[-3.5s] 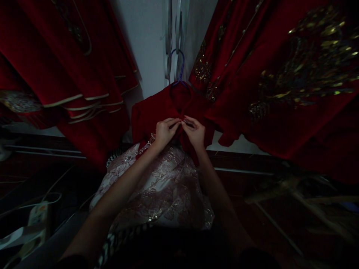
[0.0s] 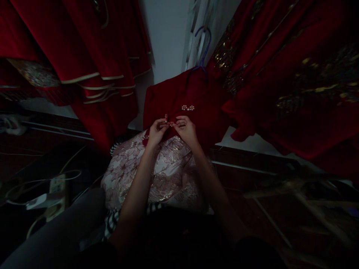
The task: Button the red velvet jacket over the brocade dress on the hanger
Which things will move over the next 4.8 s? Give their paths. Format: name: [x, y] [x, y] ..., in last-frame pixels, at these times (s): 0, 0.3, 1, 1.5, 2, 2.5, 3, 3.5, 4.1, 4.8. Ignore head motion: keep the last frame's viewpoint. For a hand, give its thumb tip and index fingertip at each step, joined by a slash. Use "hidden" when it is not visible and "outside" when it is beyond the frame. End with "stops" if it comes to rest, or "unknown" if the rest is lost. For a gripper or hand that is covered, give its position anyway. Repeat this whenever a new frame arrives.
left hand: [169, 126]/[165, 121] [166, 124]/[163, 119] [167, 123]/[166, 121] [168, 122]/[167, 121] [168, 122]/[167, 120] [164, 122]/[165, 121] [168, 135]/[168, 132] [158, 125]/[157, 122] [175, 135]/[177, 132] [173, 134]/[174, 134]
right hand: [174, 124]/[177, 118] [172, 123]/[175, 117] [170, 121]/[175, 117] [170, 121]/[175, 118] [171, 119]/[175, 117] [171, 126]/[177, 120] [185, 140]/[185, 135] [186, 143]/[187, 140] [185, 134]/[189, 131] [180, 133]/[181, 133]

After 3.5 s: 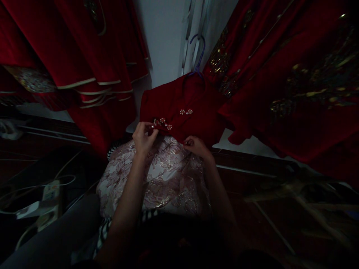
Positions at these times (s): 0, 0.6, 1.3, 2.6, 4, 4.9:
left hand: [155, 129]/[154, 126] [172, 139]/[174, 136] [170, 138]/[171, 138] [170, 143]/[171, 141] [170, 147]/[171, 143] [178, 144]/[175, 140]
right hand: [184, 147]/[185, 144] [182, 138]/[186, 135] [177, 137]/[178, 137] [173, 142]/[176, 138] [175, 146]/[177, 144] [178, 142]/[181, 141]

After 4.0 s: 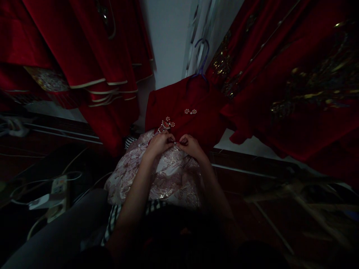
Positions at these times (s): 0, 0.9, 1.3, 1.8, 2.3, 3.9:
left hand: [174, 145]/[175, 141] [182, 142]/[179, 138] [169, 124]/[170, 125] [168, 125]/[168, 125] [191, 117]/[190, 113] [192, 114]/[195, 109]
right hand: [178, 144]/[180, 142] [181, 140]/[184, 139] [187, 149]/[185, 146] [183, 151]/[181, 147] [191, 154]/[190, 149] [190, 95]/[201, 90]

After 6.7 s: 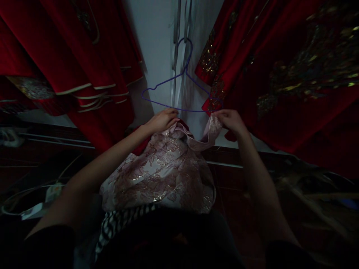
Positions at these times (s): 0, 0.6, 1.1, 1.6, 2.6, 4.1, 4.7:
red velvet jacket: [145, 142] [145, 142] [145, 142] [145, 142] [145, 142] [143, 138] [126, 117]
left hand: [178, 121]/[177, 122] [186, 122]/[185, 125] [186, 123]/[186, 124] [196, 121]/[193, 127] [137, 101]/[137, 108] [145, 126]/[145, 123] [131, 84]/[133, 87]
right hand: [214, 113]/[214, 115] [236, 102]/[233, 102] [239, 103]/[236, 102] [221, 92]/[218, 92] [223, 89]/[224, 87] [219, 92]/[218, 92] [219, 93]/[219, 92]

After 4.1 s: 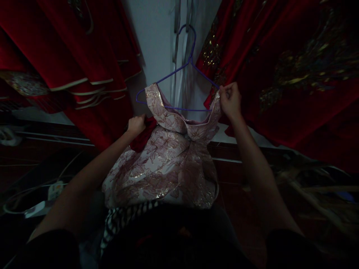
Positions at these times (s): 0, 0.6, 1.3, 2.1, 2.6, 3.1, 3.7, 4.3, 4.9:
red velvet jacket: [144, 134] [125, 113] [148, 111] [146, 106] [174, 88] [179, 93] [179, 97] [179, 109] [180, 108]
pink brocade dress: [168, 157] [170, 157] [170, 158] [162, 175] stops
left hand: [145, 122]/[145, 119] [130, 78]/[131, 82] [147, 95]/[143, 96] [148, 89]/[144, 81] [153, 88]/[146, 86] [156, 94]/[153, 91] [168, 104]/[168, 102] [173, 114]/[172, 108] [173, 114]/[173, 112]
right hand: [222, 86]/[220, 86] [222, 86]/[222, 85] [205, 88]/[209, 98] [181, 112]/[180, 117] [200, 76]/[206, 74] [222, 96]/[224, 94] [190, 102]/[194, 103] [182, 105]/[178, 103] [177, 111]/[179, 104]

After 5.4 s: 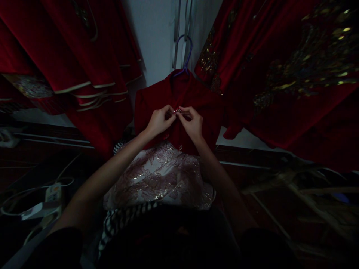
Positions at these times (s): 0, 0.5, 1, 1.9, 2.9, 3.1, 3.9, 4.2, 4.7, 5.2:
left hand: [175, 115]/[175, 114] [178, 118]/[178, 117] [177, 117]/[177, 117] [177, 116]/[176, 115] [178, 115]/[178, 115] [180, 115]/[180, 114] [174, 116]/[177, 116] [169, 119]/[174, 119] [158, 124]/[155, 119] [159, 121]/[157, 118]
right hand: [179, 114]/[178, 109] [180, 115]/[178, 108] [178, 115]/[178, 107] [180, 113]/[179, 106] [182, 114]/[181, 106] [182, 114]/[182, 104] [180, 131]/[180, 124] [181, 127]/[184, 120] [167, 125]/[167, 120] [161, 119]/[160, 117]

